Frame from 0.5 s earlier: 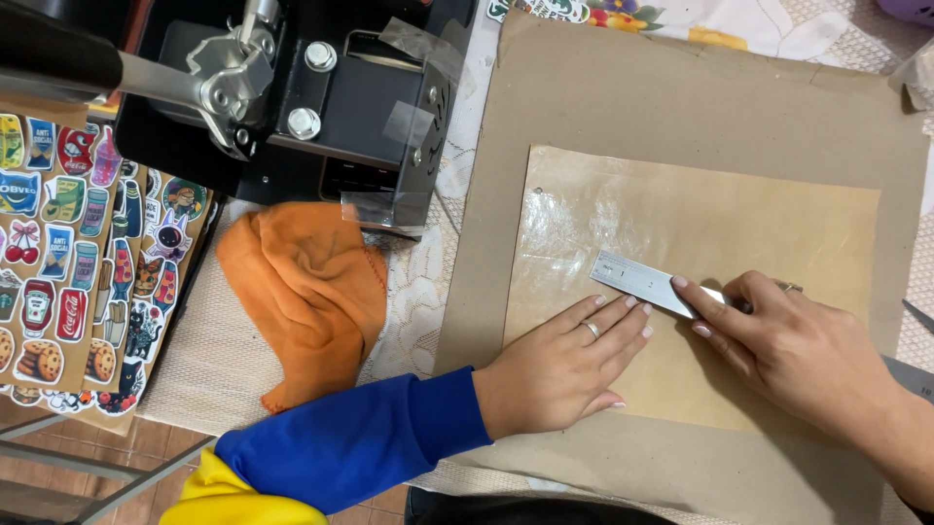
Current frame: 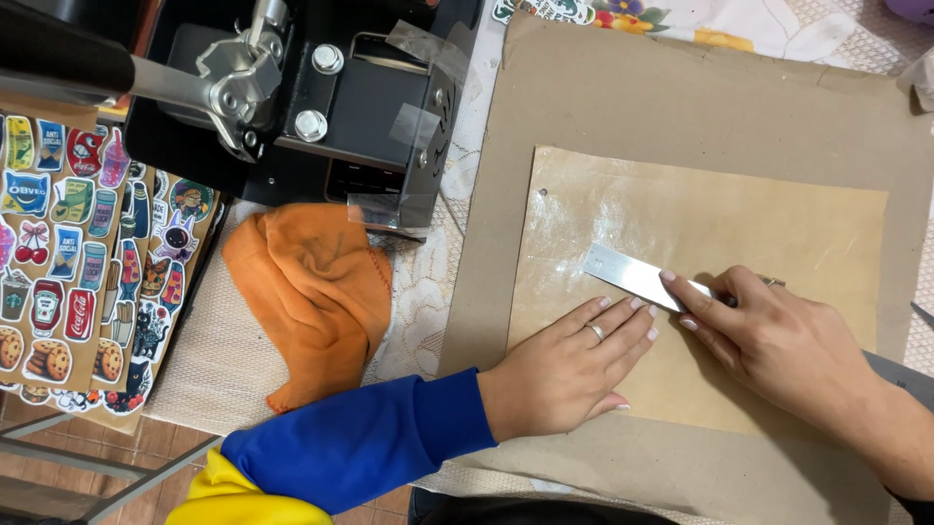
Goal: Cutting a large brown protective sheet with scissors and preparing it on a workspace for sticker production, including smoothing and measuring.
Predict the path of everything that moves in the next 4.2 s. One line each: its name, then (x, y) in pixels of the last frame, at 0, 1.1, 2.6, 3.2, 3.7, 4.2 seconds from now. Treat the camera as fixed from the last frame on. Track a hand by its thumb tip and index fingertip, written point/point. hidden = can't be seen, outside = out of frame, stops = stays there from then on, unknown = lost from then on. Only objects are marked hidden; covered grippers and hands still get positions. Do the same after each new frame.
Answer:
steel ruler: (679, 292) (688, 297) (748, 207) (776, 185) (853, 158) (868, 162)
glossy tan sheet with punched holes: (698, 287) (698, 287) (698, 287) (698, 287) (720, 305) (720, 321)
left hand: (629, 406)/(652, 336) (630, 405)/(651, 335) (621, 327)/(596, 223) (558, 242)/(518, 187) (581, 274)/(580, 229) (582, 281)/(581, 232)
right hand: (690, 329)/(670, 284) (706, 335)/(685, 285) (763, 214)/(760, 185) (802, 216)/(815, 162) (885, 197)/(903, 146) (906, 195)/(903, 148)

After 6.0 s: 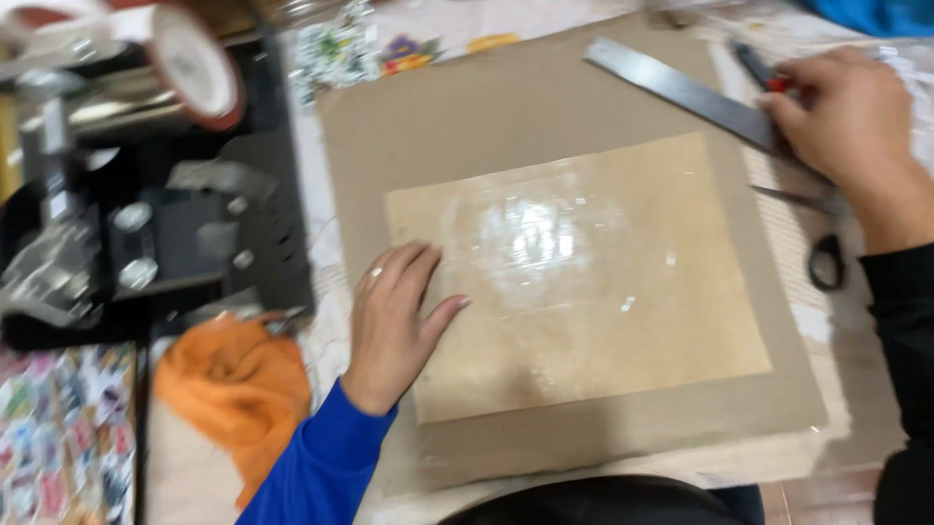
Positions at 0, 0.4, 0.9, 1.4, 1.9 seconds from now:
dark craft knife: (763, 73) (716, 47) (491, 278) (493, 281) (498, 266)
left hand: (466, 299)/(436, 255) (463, 316)/(428, 247) (464, 318)/(413, 242) (463, 317)/(414, 243) (463, 318)/(421, 250)
right hand: (770, 94)/(780, 66) (716, 89)/(701, 87) (535, 301)/(508, 269) (558, 299)/(508, 274) (534, 282)/(509, 257)

